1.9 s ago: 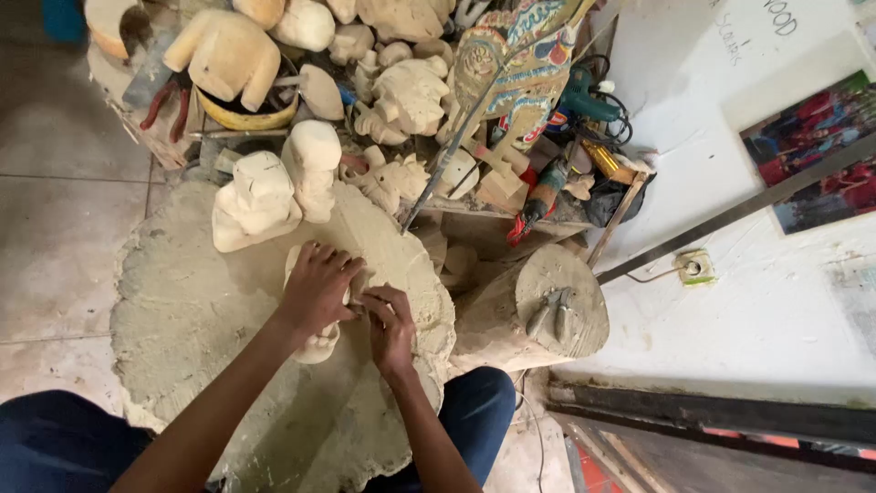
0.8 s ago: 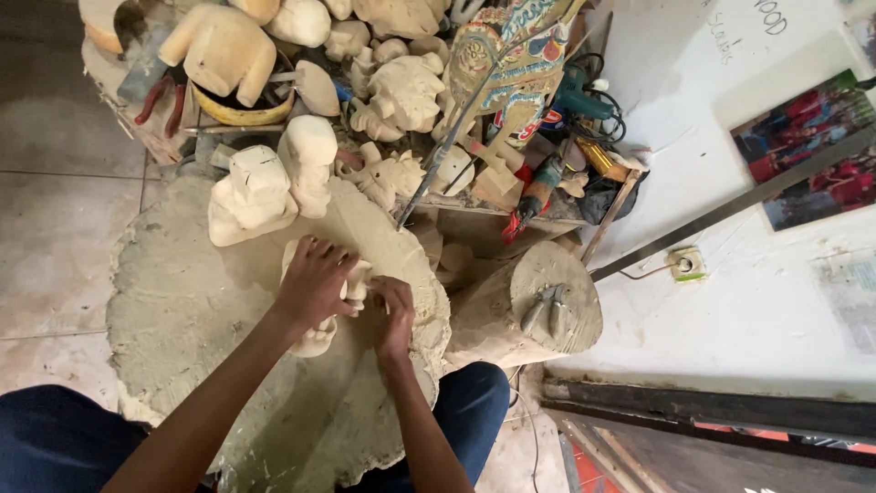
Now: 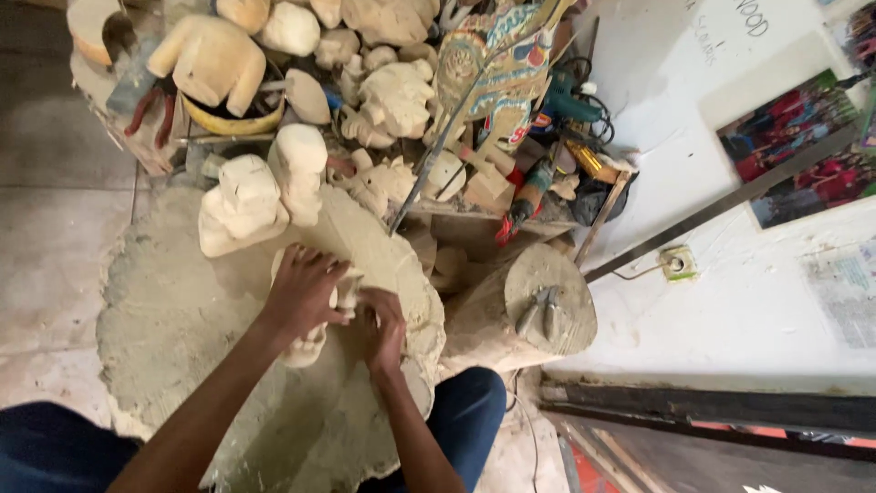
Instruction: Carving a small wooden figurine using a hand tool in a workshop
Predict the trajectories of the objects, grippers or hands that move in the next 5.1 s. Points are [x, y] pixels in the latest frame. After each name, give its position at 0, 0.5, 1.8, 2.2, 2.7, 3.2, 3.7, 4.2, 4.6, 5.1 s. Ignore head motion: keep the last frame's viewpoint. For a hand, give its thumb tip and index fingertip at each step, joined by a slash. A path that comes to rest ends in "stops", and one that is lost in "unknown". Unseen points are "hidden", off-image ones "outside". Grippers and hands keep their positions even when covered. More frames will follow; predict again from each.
small pale wooden figurine: [315, 307] [338, 300] [346, 303] [343, 299] [345, 301] [349, 296] [348, 286] [343, 276] [340, 278] [345, 284]
small folded piece of sandpaper: [361, 303] [371, 292] [373, 285] [363, 293] [365, 296] [380, 291] [374, 279] [383, 275] [358, 278] [372, 282]
left hand: [347, 321]/[346, 268] [354, 318]/[350, 252] [353, 324]/[354, 260] [352, 325]/[353, 261] [356, 331]/[348, 262] [359, 320]/[339, 260] [338, 305]/[351, 258] [357, 299]/[339, 252] [347, 302]/[337, 258] [353, 316]/[343, 266]
right hand: [368, 300]/[356, 295] [373, 291]/[365, 287] [379, 285]/[370, 279] [363, 299]/[354, 293] [366, 302]/[358, 301] [384, 290]/[378, 285] [380, 283]/[373, 275] [384, 279]/[382, 270] [365, 286]/[356, 277] [376, 283]/[364, 282]

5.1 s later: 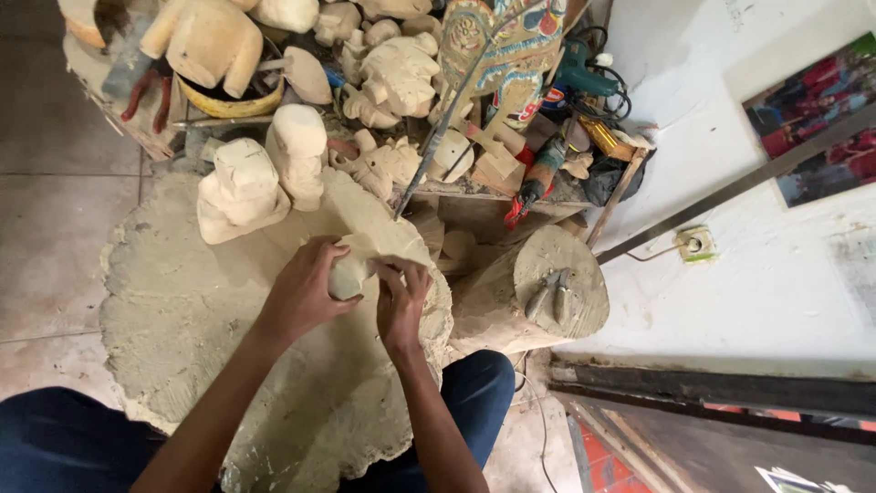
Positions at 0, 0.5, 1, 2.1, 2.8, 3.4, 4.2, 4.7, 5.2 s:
small folded piece of sandpaper: [376, 267] [407, 262] [397, 264] [360, 290] [369, 281] [367, 282] [354, 281] [350, 272] [349, 306]
left hand: [357, 301]/[347, 250] [360, 310]/[361, 230] [366, 322]/[372, 242] [367, 316]/[355, 240] [364, 322]/[357, 242] [349, 322]/[338, 239] [353, 322]/[339, 244] [355, 325]/[338, 243] [338, 324]/[337, 239]
right hand: [381, 268]/[367, 267] [409, 268]/[403, 262] [400, 268]/[396, 263] [364, 289]/[355, 285] [372, 286]/[368, 280] [367, 286]/[360, 280] [355, 284]/[347, 278] [351, 276]/[343, 276] [352, 307]/[344, 307]

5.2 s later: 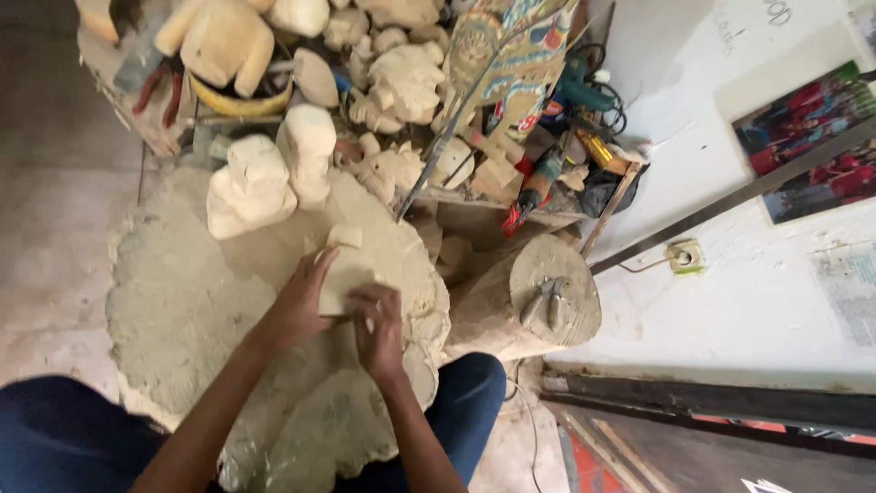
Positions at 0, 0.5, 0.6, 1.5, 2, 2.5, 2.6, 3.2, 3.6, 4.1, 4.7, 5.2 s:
small folded piece of sandpaper: [352, 304] [358, 314] [371, 291] [343, 306] [342, 284] [362, 269] [362, 268] [355, 268] [368, 271] [364, 271] [384, 263] [368, 268]
left hand: [340, 321]/[341, 239] [350, 320]/[342, 240] [347, 319]/[342, 243] [348, 313]/[325, 233] [350, 327]/[326, 260] [360, 340]/[331, 266] [353, 327]/[327, 269] [367, 306]/[336, 243] [360, 310]/[348, 246] [361, 312]/[350, 242] [361, 278]/[361, 250] [344, 264]/[352, 245]
right hand: [354, 305]/[347, 305] [354, 307]/[347, 308] [367, 301]/[362, 298] [347, 306]/[339, 300] [345, 291]/[335, 285] [367, 276]/[358, 268] [368, 275]/[359, 268] [364, 276]/[357, 271] [371, 274]/[364, 271] [369, 275]/[360, 274] [389, 272]/[382, 265] [376, 274]/[365, 273]

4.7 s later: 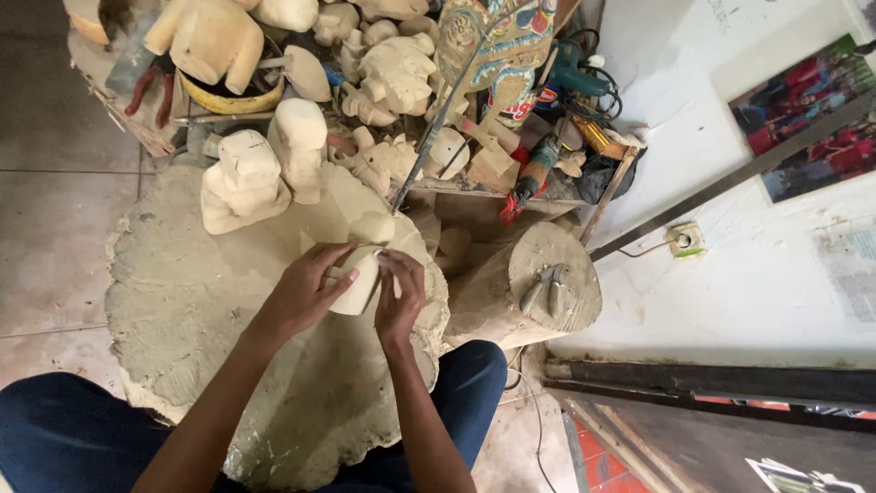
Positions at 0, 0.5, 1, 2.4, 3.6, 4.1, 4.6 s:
small pale wooden figurine: [357, 266] [347, 264] [349, 263] [350, 265] [348, 260] [332, 249] [335, 251]
small folded piece of sandpaper: [379, 256] [364, 261] [366, 257] [378, 254] [375, 254] [356, 269] [356, 274]
left hand: [356, 270]/[357, 243] [340, 257]/[347, 238] [338, 258]/[345, 238] [358, 304]/[346, 230] [357, 328]/[337, 221] [334, 307]/[337, 226] [348, 304]/[350, 240]
right hand: [384, 264]/[377, 257] [372, 267]/[361, 266] [369, 262]/[372, 257] [381, 263]/[375, 256] [383, 263]/[375, 253] [367, 275]/[355, 269] [361, 280]/[354, 275]

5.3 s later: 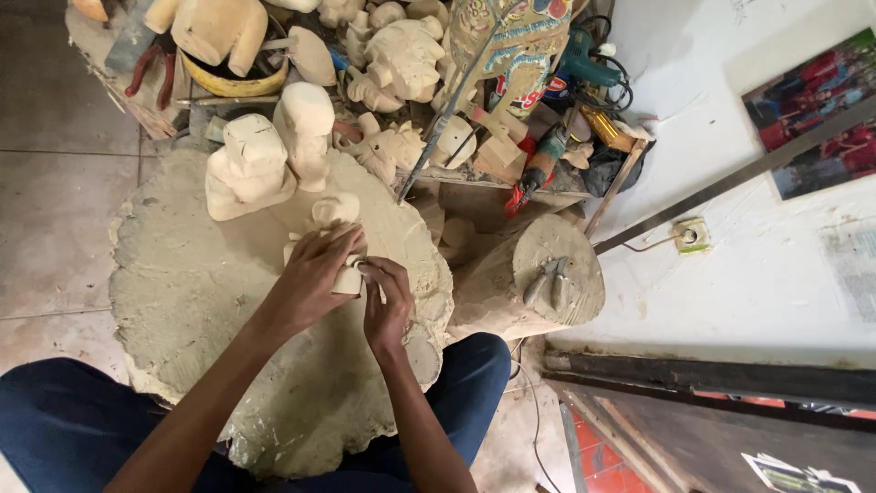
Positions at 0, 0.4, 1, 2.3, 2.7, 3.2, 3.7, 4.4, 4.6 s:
small folded piece of sandpaper: [359, 263] [361, 267] [368, 266] [372, 260] [369, 252] [371, 249] [369, 247] [365, 251] [363, 250]
left hand: [354, 294]/[363, 228] [368, 287]/[370, 242] [371, 289]/[370, 242] [353, 249]/[371, 242] [348, 252]/[369, 241] [364, 274]/[364, 226] stops
right hand: [367, 272]/[360, 267] [367, 269]/[358, 264] [375, 269]/[367, 263] [377, 267]/[370, 260] [379, 262]/[372, 255] [378, 256]/[370, 249] stops

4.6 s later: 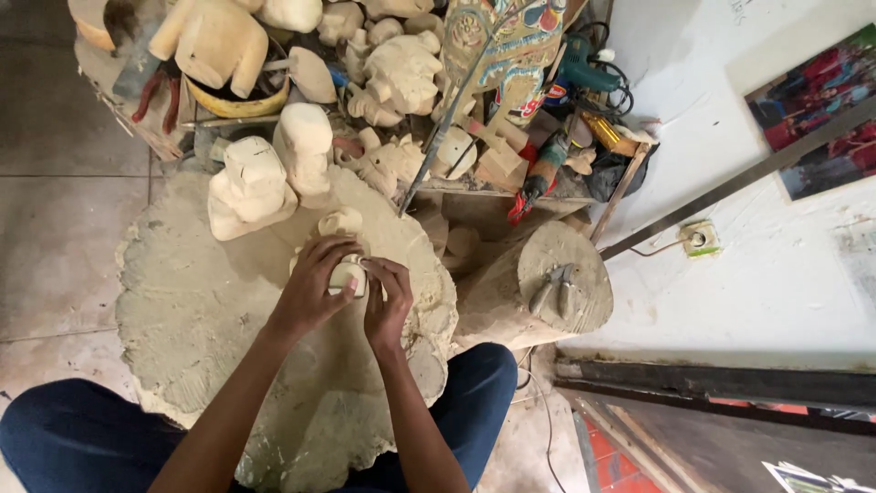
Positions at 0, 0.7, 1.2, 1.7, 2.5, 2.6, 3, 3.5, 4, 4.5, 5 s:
small folded piece of sandpaper: [363, 262] [365, 257] [364, 254] [364, 260] [357, 263] [369, 262] [363, 271] [377, 275] [366, 274] [382, 270] [354, 284]
left hand: [361, 283]/[362, 251] [360, 281]/[359, 249] [360, 279]/[359, 248] [359, 278]/[358, 248] [355, 280]/[356, 250] [356, 280]/[358, 252] [353, 278]/[357, 250] [359, 288]/[360, 252] [349, 269]/[359, 254] [346, 267]/[358, 253] [353, 279]/[355, 253]
right hand: [373, 269]/[364, 261] [374, 263]/[364, 257] [372, 259]/[363, 252] [372, 265]/[362, 257] [368, 270]/[357, 263] [376, 268]/[366, 261] [370, 275]/[360, 268] [383, 280]/[376, 271] [371, 281]/[362, 273] [390, 274]/[380, 266] [363, 287]/[355, 282]

